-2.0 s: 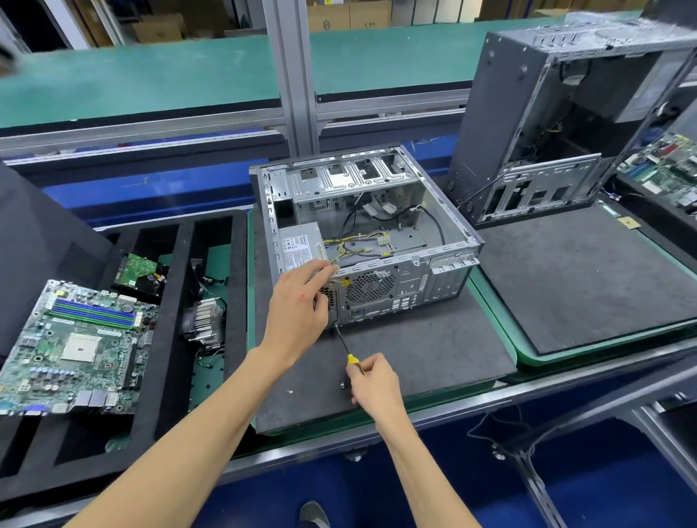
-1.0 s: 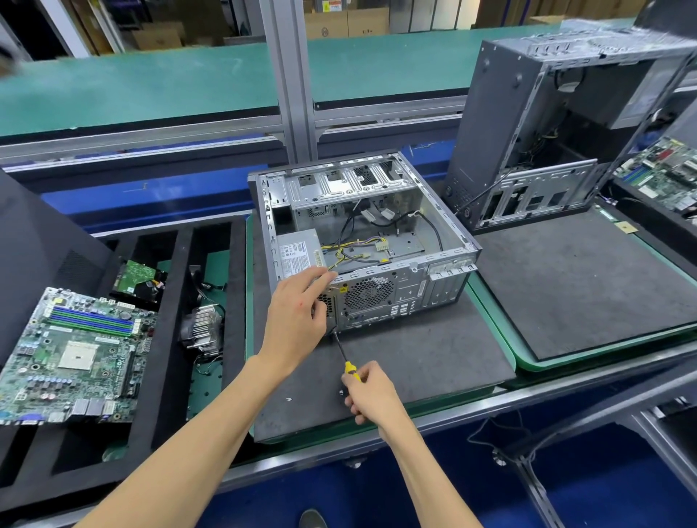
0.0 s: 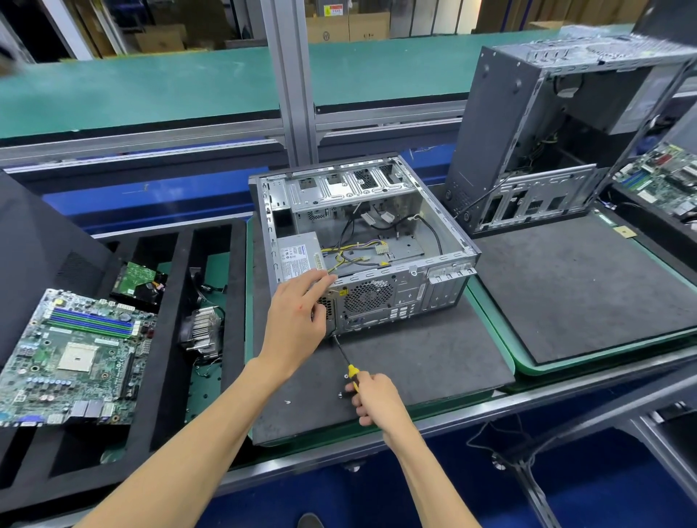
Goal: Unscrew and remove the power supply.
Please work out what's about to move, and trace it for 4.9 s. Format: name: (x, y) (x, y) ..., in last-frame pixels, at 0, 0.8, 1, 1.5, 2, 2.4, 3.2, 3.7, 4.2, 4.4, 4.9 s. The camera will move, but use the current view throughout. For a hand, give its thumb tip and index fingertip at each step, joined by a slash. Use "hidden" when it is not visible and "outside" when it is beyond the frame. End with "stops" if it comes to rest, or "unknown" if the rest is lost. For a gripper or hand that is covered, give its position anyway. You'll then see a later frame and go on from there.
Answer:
yellow and black screwdriver: (353, 370) (354, 368) (353, 369) (354, 368) (358, 368) (381, 363) stops
bunch of small silver screws: (343, 386) (343, 386) (343, 386) (343, 386) (343, 386) (343, 386) (343, 386) (343, 386) (377, 377) (385, 377) (377, 378)
left hand: (309, 306)/(329, 279) (323, 350)/(336, 350) (328, 351)/(334, 354) (340, 338)/(334, 341) (336, 336)/(333, 340) (342, 361)/(339, 368) (338, 371)/(346, 367) (341, 364)/(348, 366) (355, 362)/(363, 360) (355, 378)/(355, 376) (362, 366)/(376, 362)
right hand: (359, 375)/(348, 390) (361, 370)/(350, 386) (349, 375)/(355, 380) (352, 370)/(356, 383) (359, 371)/(365, 381) (383, 363)/(382, 377) (387, 359)/(387, 348) (381, 360)/(371, 356) (386, 361)/(365, 356) (394, 362)/(371, 356) (387, 362)/(365, 358)

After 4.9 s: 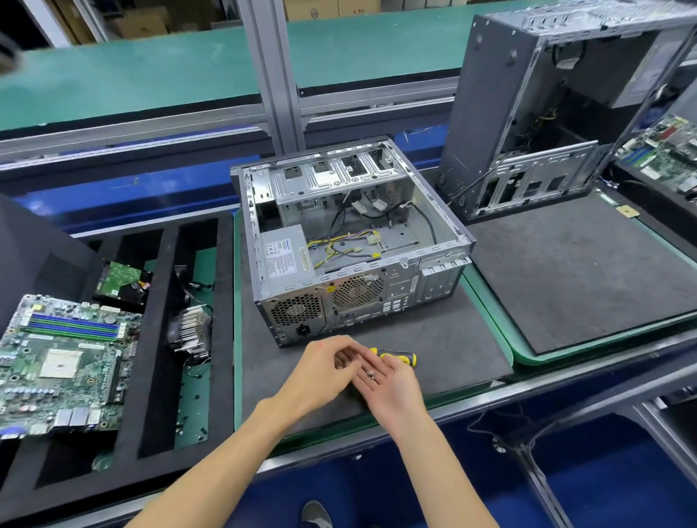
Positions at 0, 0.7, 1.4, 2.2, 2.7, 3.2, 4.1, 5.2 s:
bunch of small silver screws: (370, 375) (365, 380) (253, 382) hidden hidden hidden hidden hidden
left hand: (354, 364)/(367, 361) (353, 376)/(359, 368) (249, 366)/(256, 360) (206, 393)/(204, 392) (223, 388)/(230, 395) (211, 346)/(206, 354) (313, 308)/(296, 297) (296, 322)/(283, 269)
right hand: (380, 358)/(357, 355) (374, 364)/(349, 358) (260, 346)/(218, 358) (234, 353)/(199, 373) (268, 361)/(234, 377) (303, 356)/(270, 368) (365, 321)/(357, 315) (308, 293)/(324, 268)

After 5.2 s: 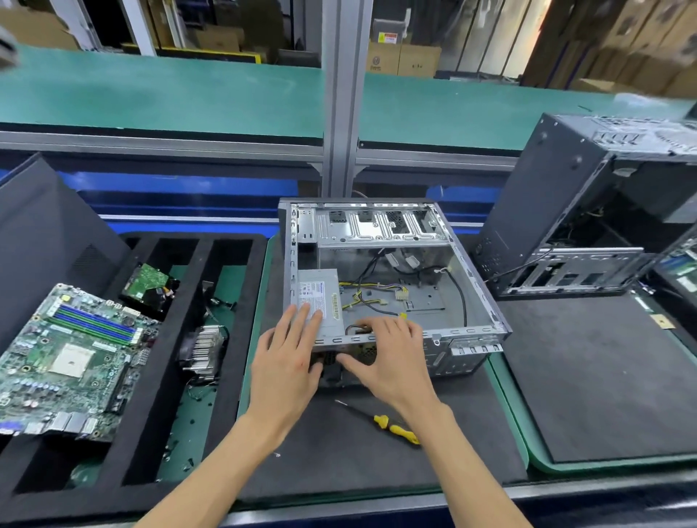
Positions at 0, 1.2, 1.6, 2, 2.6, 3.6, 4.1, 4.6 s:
grey metal power supply with cables: (320, 308) (313, 306) (313, 303) (313, 302) (313, 304) (315, 294) (320, 294) (322, 293)
left hand: (315, 373)/(314, 318) (306, 322)/(303, 283) (310, 310)/(284, 274) (317, 331)/(290, 279) (316, 325)/(285, 269) (345, 288)/(290, 246) (329, 283)/(298, 245) (341, 281)/(290, 245)
right hand: (337, 351)/(355, 326) (343, 298)/(349, 320) (333, 300)/(335, 314) (320, 314)/(321, 314) (323, 329)/(318, 306) (360, 272)/(344, 292) (338, 282)/(335, 317) (341, 279)/(344, 319)

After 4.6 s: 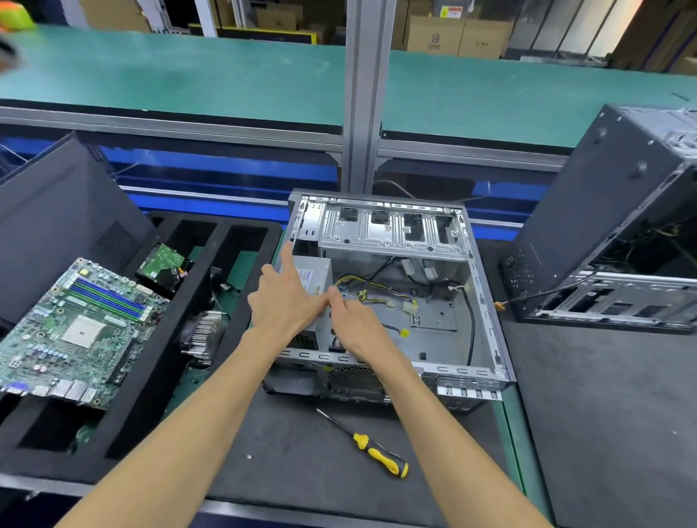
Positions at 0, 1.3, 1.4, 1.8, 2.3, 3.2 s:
grey metal power supply with cables: (311, 297) (309, 295) (311, 295) (320, 296) (337, 296) (339, 294)
left hand: (334, 286)/(284, 242) (276, 266)/(266, 247) (278, 265)/(271, 247) (306, 269)/(306, 257) (306, 285)/(320, 249) (300, 278)/(313, 245)
right hand: (330, 286)/(331, 328) (296, 286)/(319, 294) (303, 287)/(323, 295) (330, 292)/(328, 291) (343, 280)/(362, 271) (339, 275)/(370, 283)

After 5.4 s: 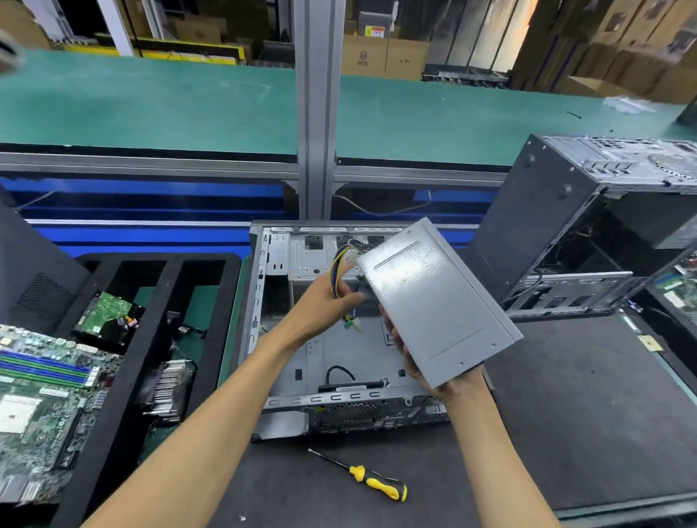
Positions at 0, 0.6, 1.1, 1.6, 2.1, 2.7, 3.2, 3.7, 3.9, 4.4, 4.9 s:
grey metal power supply with cables: hidden (432, 285) (431, 286) (430, 288) (427, 287) (421, 288) (414, 290) (391, 317) (393, 317) (381, 285) (277, 282)
left hand: (361, 297)/(357, 287) (330, 280)/(345, 281) (329, 264)/(330, 277) (317, 277)/(324, 274) (318, 282)/(325, 288) (341, 330)/(338, 320) (332, 306)/(324, 294) (319, 302)/(300, 301) (307, 304)/(308, 273) (255, 265)/(272, 275) (162, 269)/(184, 269)

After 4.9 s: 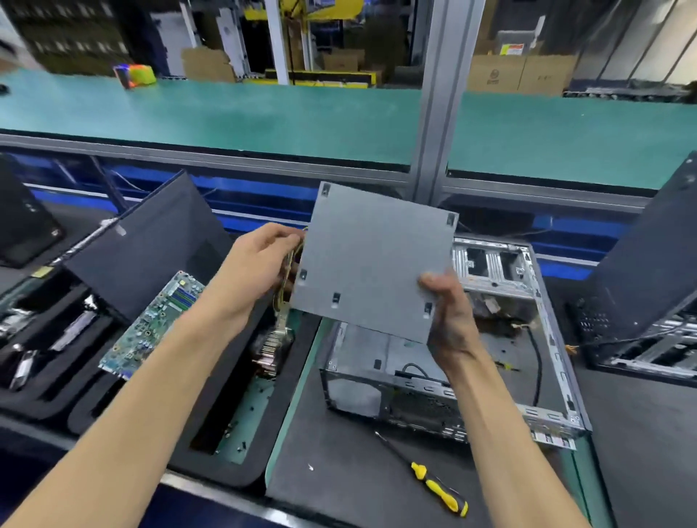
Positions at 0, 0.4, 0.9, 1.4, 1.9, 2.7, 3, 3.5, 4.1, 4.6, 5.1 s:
grey metal power supply with cables: (376, 262) (274, 244) (250, 252) (224, 251) (246, 224) (249, 223) (257, 232) (259, 236) (261, 232) (293, 232) (299, 252)
left hand: (294, 236)/(309, 240) (219, 180)/(228, 199) (202, 152)/(226, 166) (210, 218)/(252, 193) (215, 195)/(235, 193) (255, 216)/(229, 195) (269, 231)/(247, 201) (268, 235)/(250, 204) (269, 230)/(251, 199) (299, 222)/(280, 204) (311, 246)/(289, 225)
right hand: (418, 280)/(408, 247) (289, 252)/(323, 198) (290, 238)/(271, 216) (255, 223)/(245, 214) (252, 260)/(245, 255) (194, 265)/(194, 271) (205, 266)/(208, 271) (201, 270)/(196, 265) (204, 265)/(195, 265) (220, 267)/(210, 269) (245, 279)/(232, 279)

